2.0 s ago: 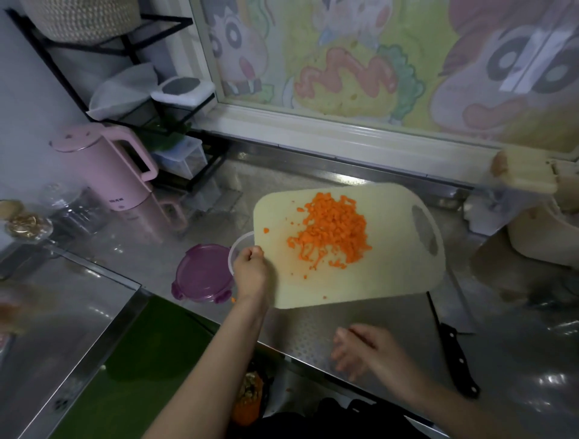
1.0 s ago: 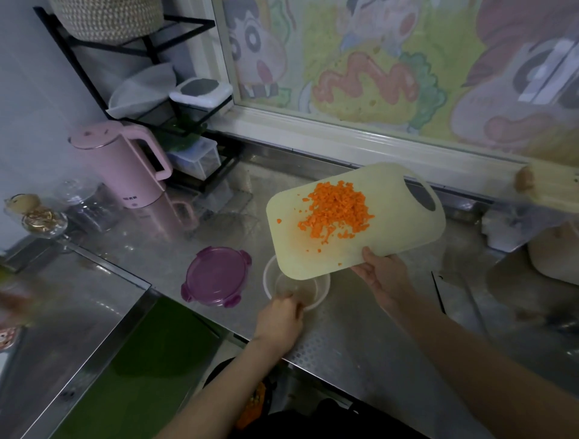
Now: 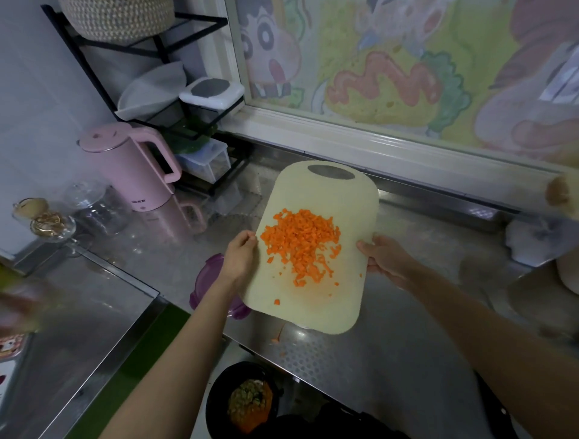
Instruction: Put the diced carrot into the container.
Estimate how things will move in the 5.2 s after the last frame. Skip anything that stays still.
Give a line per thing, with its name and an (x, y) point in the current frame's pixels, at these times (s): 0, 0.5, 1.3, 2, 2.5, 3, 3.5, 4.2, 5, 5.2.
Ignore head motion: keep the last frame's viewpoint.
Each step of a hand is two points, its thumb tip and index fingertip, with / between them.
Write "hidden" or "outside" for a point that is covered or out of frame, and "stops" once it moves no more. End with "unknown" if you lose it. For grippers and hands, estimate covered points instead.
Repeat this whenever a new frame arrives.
pale yellow cutting board: (315, 244) (306, 223) (305, 223) (303, 224) (313, 229) (311, 227) (308, 223) (298, 215) (300, 214) (304, 210)
diced carrot: (301, 241) (295, 224) (293, 230) (292, 232) (294, 241) (302, 248) (287, 244) (301, 277) (300, 299) (301, 307)
left hand: (253, 237)/(258, 244) (247, 232)/(258, 234) (247, 237)/(258, 235) (245, 238)/(257, 236) (254, 237)/(266, 235) (253, 235)/(264, 232) (251, 235)/(263, 232) (245, 234)/(256, 230) (248, 233)/(258, 231) (250, 229)/(261, 226)
right hand: (356, 244)/(349, 239) (321, 225)/(323, 196) (327, 233)/(333, 209) (317, 230)/(320, 205) (294, 228)/(287, 209) (316, 218)/(315, 197) (301, 252)/(295, 230) (311, 275)/(303, 252) (301, 297)/(290, 277) (309, 309)/(297, 303)

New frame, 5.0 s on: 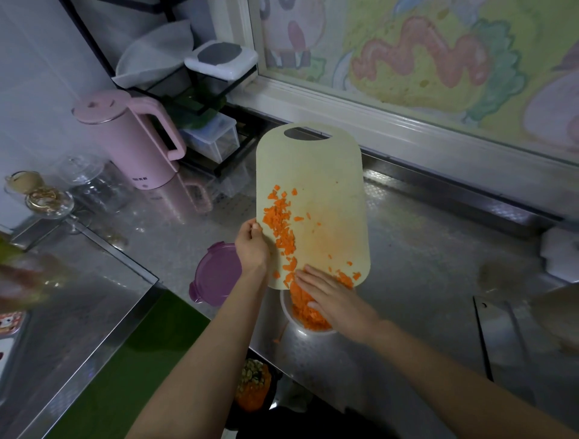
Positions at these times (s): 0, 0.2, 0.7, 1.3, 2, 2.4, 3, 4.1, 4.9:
pale yellow cutting board: (312, 207) (317, 204) (333, 210) (340, 219) (338, 220) (337, 224) (332, 222) (311, 210) (347, 213)
diced carrot: (306, 303) (306, 312) (317, 326) stops
left hand: (253, 225)/(264, 224) (256, 221)/(268, 219) (267, 224)/(281, 223) (272, 236)/(286, 235) (270, 235)/(283, 234) (268, 240)/(282, 239) (265, 242)/(278, 240) (245, 241)/(257, 237) (279, 240)/(291, 237)
right hand: (307, 300)/(296, 276) (314, 315)/(302, 305) (303, 216)/(300, 186) (311, 298)/(297, 275) (327, 242)/(324, 210) (314, 282)/(302, 253) (336, 277)/(326, 250) (325, 305)/(319, 300) (314, 283)/(295, 257)

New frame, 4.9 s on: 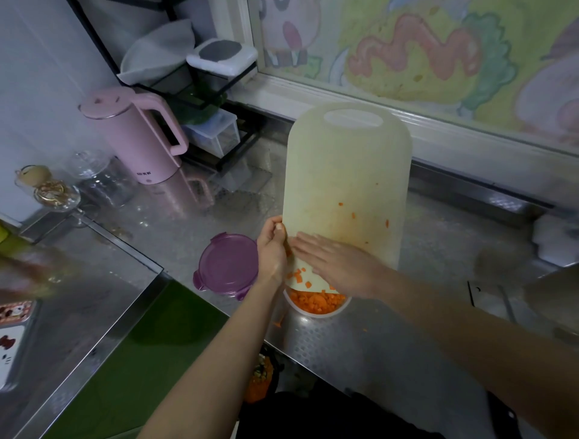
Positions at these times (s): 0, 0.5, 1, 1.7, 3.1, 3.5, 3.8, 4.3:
pale yellow cutting board: (345, 199) (352, 202) (347, 200) (350, 196) (382, 219) (429, 280) (410, 294) (401, 294)
left hand: (280, 227)/(291, 223) (278, 223)/(292, 221) (274, 222)/(287, 220) (275, 220)/(288, 219) (313, 236)/(326, 238) (349, 303)/(344, 294) (346, 309)/(342, 305) (345, 303)/(340, 291)
right hand: (314, 267)/(295, 243) (350, 207)/(347, 176) (337, 267)/(327, 241) (314, 286)/(307, 258) (435, 288)/(426, 301) (495, 338)/(482, 337) (470, 354)/(463, 367) (372, 317)/(376, 291)

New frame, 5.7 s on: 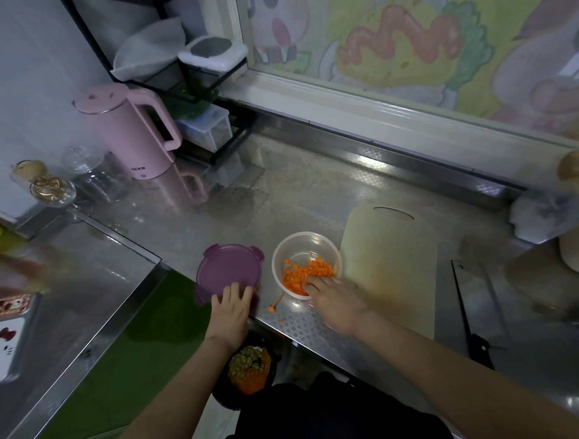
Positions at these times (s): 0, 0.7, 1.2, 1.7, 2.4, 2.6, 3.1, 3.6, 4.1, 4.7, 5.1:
purple clip-on lid: (229, 273) (289, 250) (306, 263) (306, 265) (307, 265) (308, 265) (308, 265) (307, 264) stops
left hand: (242, 328)/(245, 294) (300, 270)/(303, 262) (319, 304)/(324, 299) (277, 260)/(273, 259) (318, 286)/(310, 240) (314, 296)/(308, 241) (316, 297)/(310, 241) (317, 297)/(305, 239) (317, 296)/(305, 239) (312, 272)/(303, 242) (299, 251)/(289, 224)
right hand: (317, 299)/(298, 275) (320, 291)/(314, 262) (333, 275)/(338, 268) (330, 278)/(336, 254) (328, 260)/(334, 232) (327, 261)/(326, 242) (332, 263)/(332, 245) (322, 278)/(318, 245) (332, 330)/(326, 284) (322, 304)/(318, 263) (315, 284)/(317, 237)

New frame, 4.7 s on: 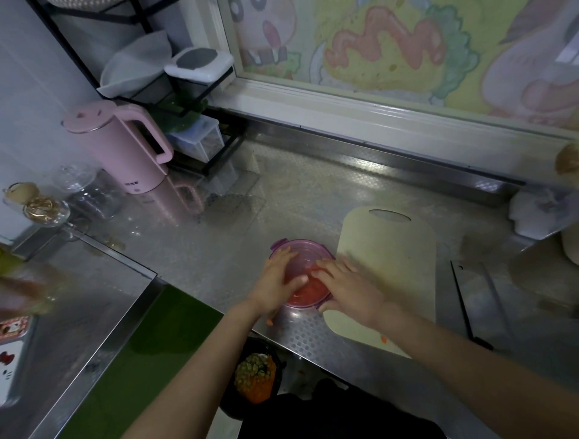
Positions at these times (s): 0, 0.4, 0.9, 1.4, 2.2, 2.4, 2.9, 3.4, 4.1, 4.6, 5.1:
diced carrot: (308, 288) (308, 288) (308, 288) (308, 288) (308, 288) (308, 288) (308, 288) (305, 277) (256, 246) stops
clear round plastic container: (303, 275) (303, 275) (303, 275) (303, 275) (303, 275) (303, 275) (301, 275) (305, 270) (248, 244) stops
purple clip-on lid: (301, 273) (298, 272) (297, 272) (298, 272) (297, 272) (297, 272) (302, 274) (307, 269) (248, 240) stops
left hand: (307, 282)/(297, 251) (293, 260)/(282, 233) (292, 265)/(283, 243) (257, 285)/(277, 269) (271, 288)/(275, 278) (270, 286)/(274, 279) (267, 280)/(276, 263) (275, 264)/(271, 272) (231, 261)/(239, 271) (338, 320)/(335, 280) (338, 322)/(332, 279)
right hand: (318, 314)/(313, 272) (310, 294)/(311, 245) (310, 293)/(311, 245) (310, 295)/(310, 246) (309, 294)/(310, 246) (310, 295)/(311, 247) (316, 285)/(320, 245) (340, 303)/(342, 274) (348, 326)/(345, 299) (405, 260)/(420, 239) (345, 326)/(339, 305)

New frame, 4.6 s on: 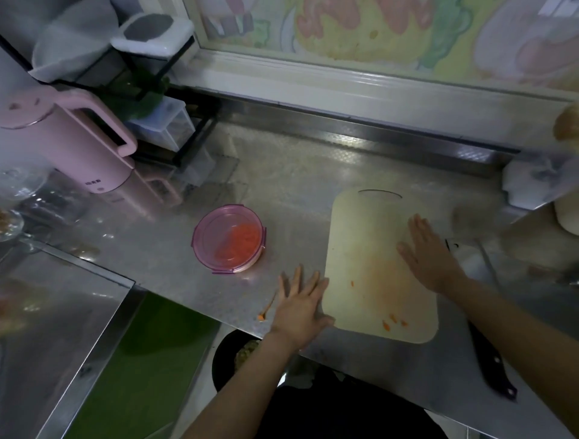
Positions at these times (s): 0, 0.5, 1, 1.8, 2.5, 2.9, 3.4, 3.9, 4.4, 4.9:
pale yellow cutting board: (380, 263) (380, 263) (380, 263) (380, 263) (380, 263) (378, 260) (408, 220) (417, 205) (431, 198) (432, 194)
left hand: (335, 314)/(328, 272) (334, 315)/(325, 270) (333, 315)/(322, 270) (331, 315)/(321, 270) (324, 312)/(323, 269) (324, 312)/(322, 269) (324, 313)/(328, 270) (353, 280)/(351, 254) (369, 266)/(364, 242) (377, 279)/(373, 261)
right hand: (400, 244)/(413, 220) (342, 319)/(334, 296) (343, 290)/(331, 266) (341, 340)/(349, 300) (374, 353)/(356, 338) (436, 328)/(434, 329) (473, 265)/(476, 284) (471, 252)/(467, 244) (497, 247)/(505, 243) (498, 244)/(502, 238)

